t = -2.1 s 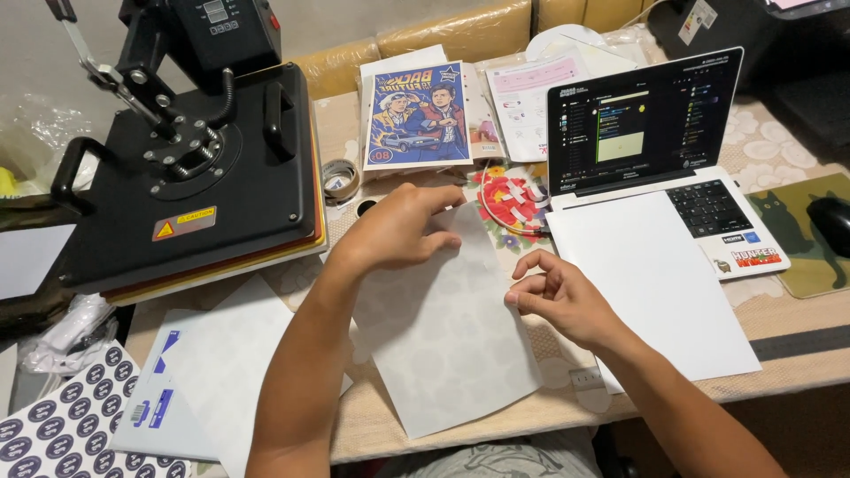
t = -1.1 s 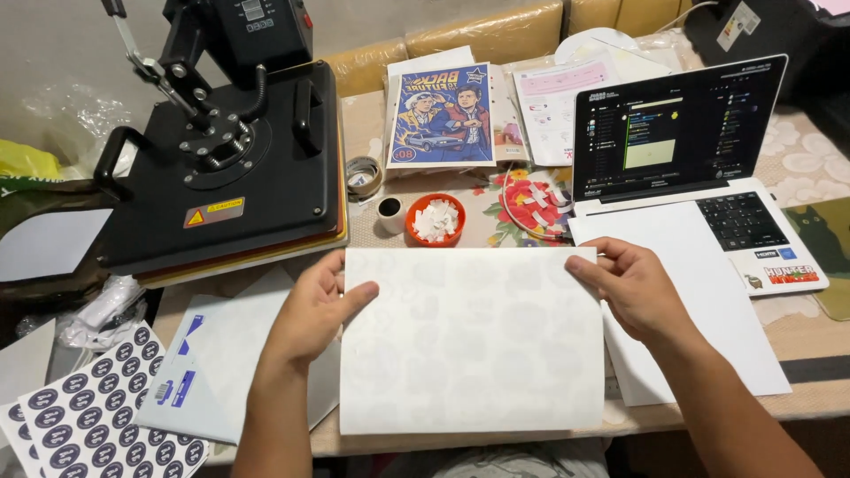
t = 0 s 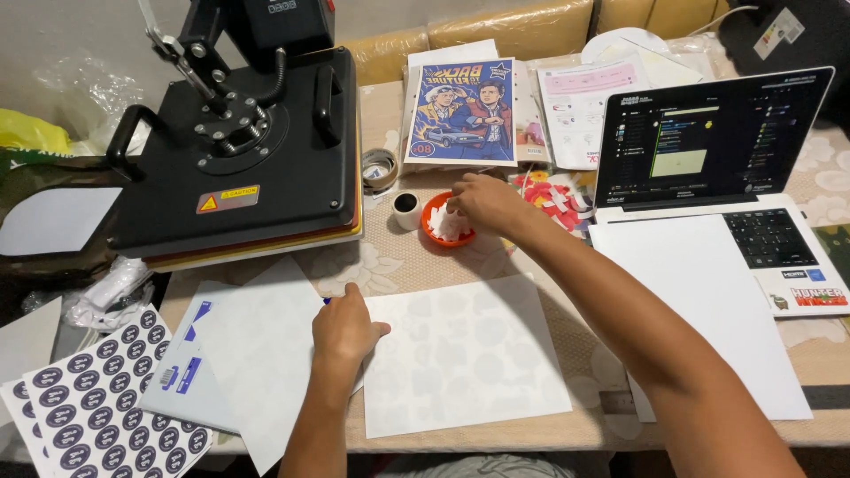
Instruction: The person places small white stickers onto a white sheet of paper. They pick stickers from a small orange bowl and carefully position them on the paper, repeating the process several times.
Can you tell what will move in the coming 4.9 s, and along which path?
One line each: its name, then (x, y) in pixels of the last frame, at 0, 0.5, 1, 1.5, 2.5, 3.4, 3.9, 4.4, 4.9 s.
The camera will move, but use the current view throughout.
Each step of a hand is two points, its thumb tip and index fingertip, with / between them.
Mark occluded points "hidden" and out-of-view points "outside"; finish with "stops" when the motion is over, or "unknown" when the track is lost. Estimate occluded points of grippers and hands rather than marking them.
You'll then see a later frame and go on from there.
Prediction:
small white sticker strip: hidden hidden (452, 210) (454, 213) (463, 217) (550, 292) (559, 339) (552, 340) (577, 328)
left hand: (383, 330)/(349, 297) (401, 326)/(375, 293) (436, 256)/(432, 245) (454, 220)/(455, 199) (445, 227)/(448, 223) (471, 245)/(479, 244) (556, 198)/(568, 186) (530, 257)/(524, 258) (502, 332)/(491, 283)
right hand: (458, 215)/(452, 214) (450, 216)/(447, 215) (459, 213)/(451, 197) (463, 220)/(456, 203) (474, 222)/(477, 222) (559, 298)/(556, 294) (570, 360)/(563, 353) (563, 362)/(555, 357) (583, 344)/(559, 338)

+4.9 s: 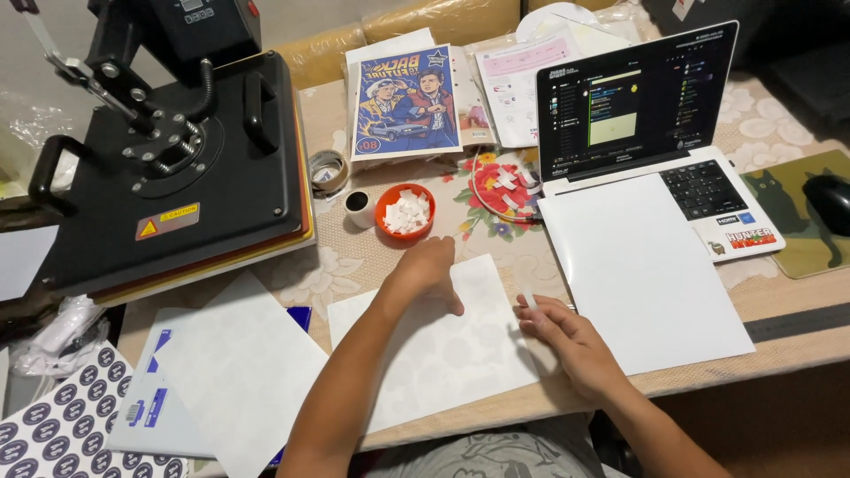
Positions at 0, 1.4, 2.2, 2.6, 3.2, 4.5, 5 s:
white sheet with faint printed shapes: (433, 343) (435, 339) (435, 338) (436, 337) (440, 337) stops
small white sticker strip: (530, 301) (469, 246) (476, 244) (479, 249) (477, 264) hidden hidden
left hand: (461, 316)/(447, 269) (469, 286)/(462, 271) (474, 277)/(477, 271) (474, 275)/(457, 265) (470, 273)/(459, 264) (441, 306)/(433, 260) (400, 303)/(403, 271)
right hand: (536, 315)/(515, 313) (486, 254)/(459, 242) (492, 258)/(466, 248) (484, 254)/(466, 243) (483, 287)/(466, 246) (495, 284)/(481, 256) (493, 282)/(481, 253)

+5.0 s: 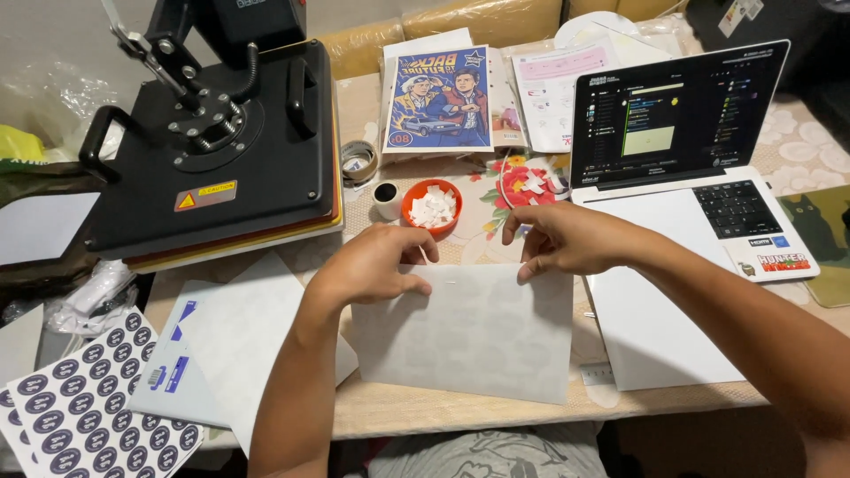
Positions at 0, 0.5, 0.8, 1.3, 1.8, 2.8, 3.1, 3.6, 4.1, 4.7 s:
white sheet with faint printed shapes: (464, 329) (465, 329) (474, 331) (464, 334) (438, 308) (501, 316) (496, 342) (480, 331) (480, 321) (474, 334)
left hand: (427, 293)/(432, 262) (422, 292)/(424, 268) (430, 287)/(434, 256) (429, 293)/(432, 256) (399, 291)/(403, 253) (432, 339)/(425, 326) (449, 378)/(438, 371) (421, 338)/(412, 334) (443, 288)/(427, 272) (416, 339)/(404, 313)
right hand: (520, 280)/(510, 252) (530, 286)/(515, 249) (476, 293)/(462, 253) (470, 292)/(455, 262) (536, 278)/(518, 251) (538, 208)/(536, 207) (502, 243)/(505, 235) (505, 247)/(502, 232) (508, 234)/(497, 206) (558, 266)/(582, 231)

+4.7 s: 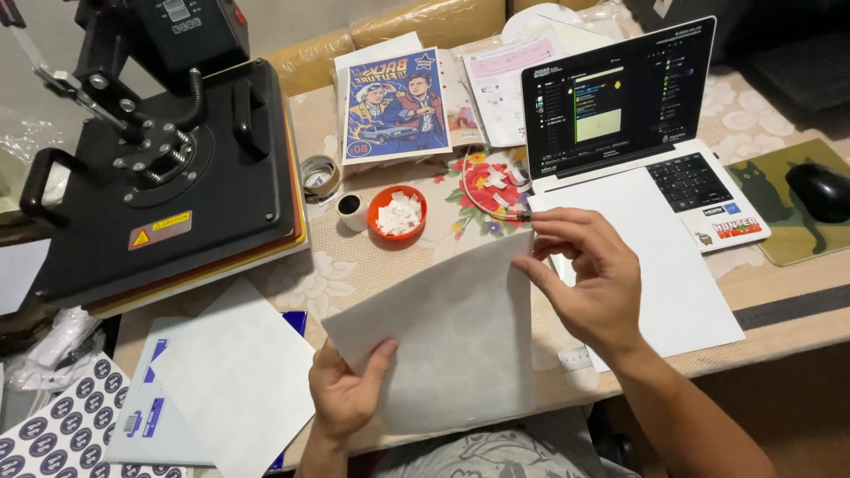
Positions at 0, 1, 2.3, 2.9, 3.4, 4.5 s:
white sheet with faint printed shapes: (445, 339) (485, 352) (452, 340) stops
left hand: (391, 350)/(375, 326) outside/(512, 461) (397, 318)/(359, 288) (389, 310)/(359, 281) (384, 310)/(361, 285) (396, 261)/(400, 252)
right hand: (515, 261)/(533, 224) (599, 301)/(663, 262) (485, 303)/(487, 268) (396, 219)/(393, 217) (399, 228)/(395, 217) (415, 252)/(407, 247)

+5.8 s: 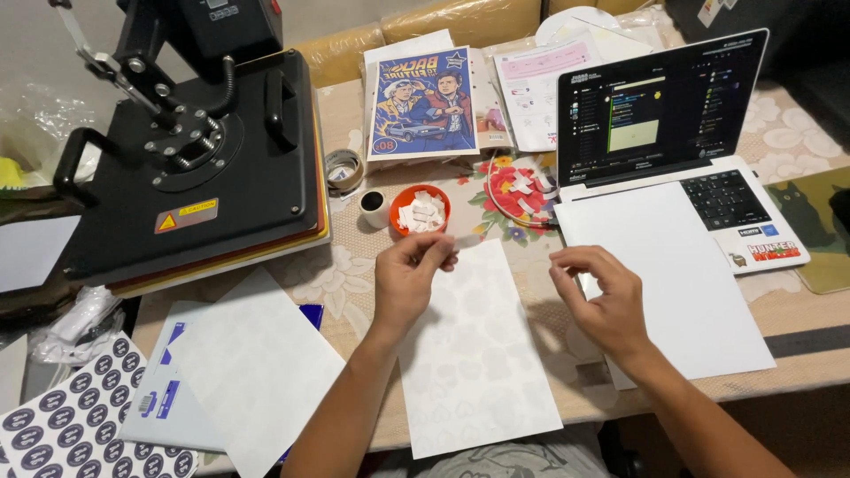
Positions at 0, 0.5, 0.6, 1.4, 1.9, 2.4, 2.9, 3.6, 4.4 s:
white sheet with faint printed shapes: (471, 345) (471, 345) (471, 345) (471, 345) (471, 345) (471, 345) (474, 351) (477, 331) (472, 318)
small white sticker strip: (551, 270) (501, 337) (497, 339) (495, 342) (496, 344) (495, 348) (492, 347) (450, 221) (448, 219)
peeled sticker backing strip: (466, 242) (525, 173) (525, 180) hidden hidden hidden hidden hidden hidden
left hand: (451, 242)/(454, 241) (534, 180)/(518, 150) (525, 164)/(513, 174) (496, 414)/(504, 411) outside (415, 271)/(412, 269) (433, 309)/(399, 270) (438, 252)/(426, 239) (436, 240)/(429, 228)
right hand: (553, 269)/(554, 265) (515, 358)/(513, 346) (513, 359)/(510, 347) (512, 361)/(512, 349) (514, 363)/(514, 353) (513, 366)/(513, 357) (509, 363)/(511, 352) (464, 226)/(458, 220) (455, 212)/(450, 213)

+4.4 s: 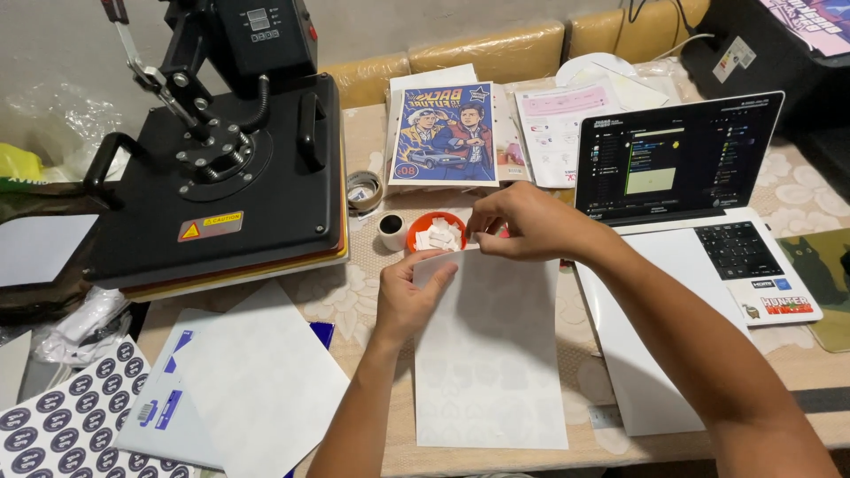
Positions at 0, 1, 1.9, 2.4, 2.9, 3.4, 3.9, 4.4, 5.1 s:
white sheet with faint printed shapes: (487, 345) (491, 344) (492, 344) (491, 344) (490, 343) (496, 332) (494, 323) (491, 326) (446, 350)
left hand: (456, 265)/(450, 253) (461, 260)/(452, 255) (459, 259)/(452, 255) (461, 258)/(453, 256) (461, 257)/(454, 253) (445, 283)/(445, 258) (432, 317)/(435, 300) (438, 323)/(441, 296) (395, 352)/(394, 313)
right hand: (479, 239)/(474, 240) (476, 240)/(467, 247) (471, 248)/(469, 243) (478, 264)/(468, 243) (474, 265)/(462, 242) (482, 250)/(476, 228) (486, 239)/(482, 219) (493, 243)/(478, 218) (521, 270)/(516, 245)

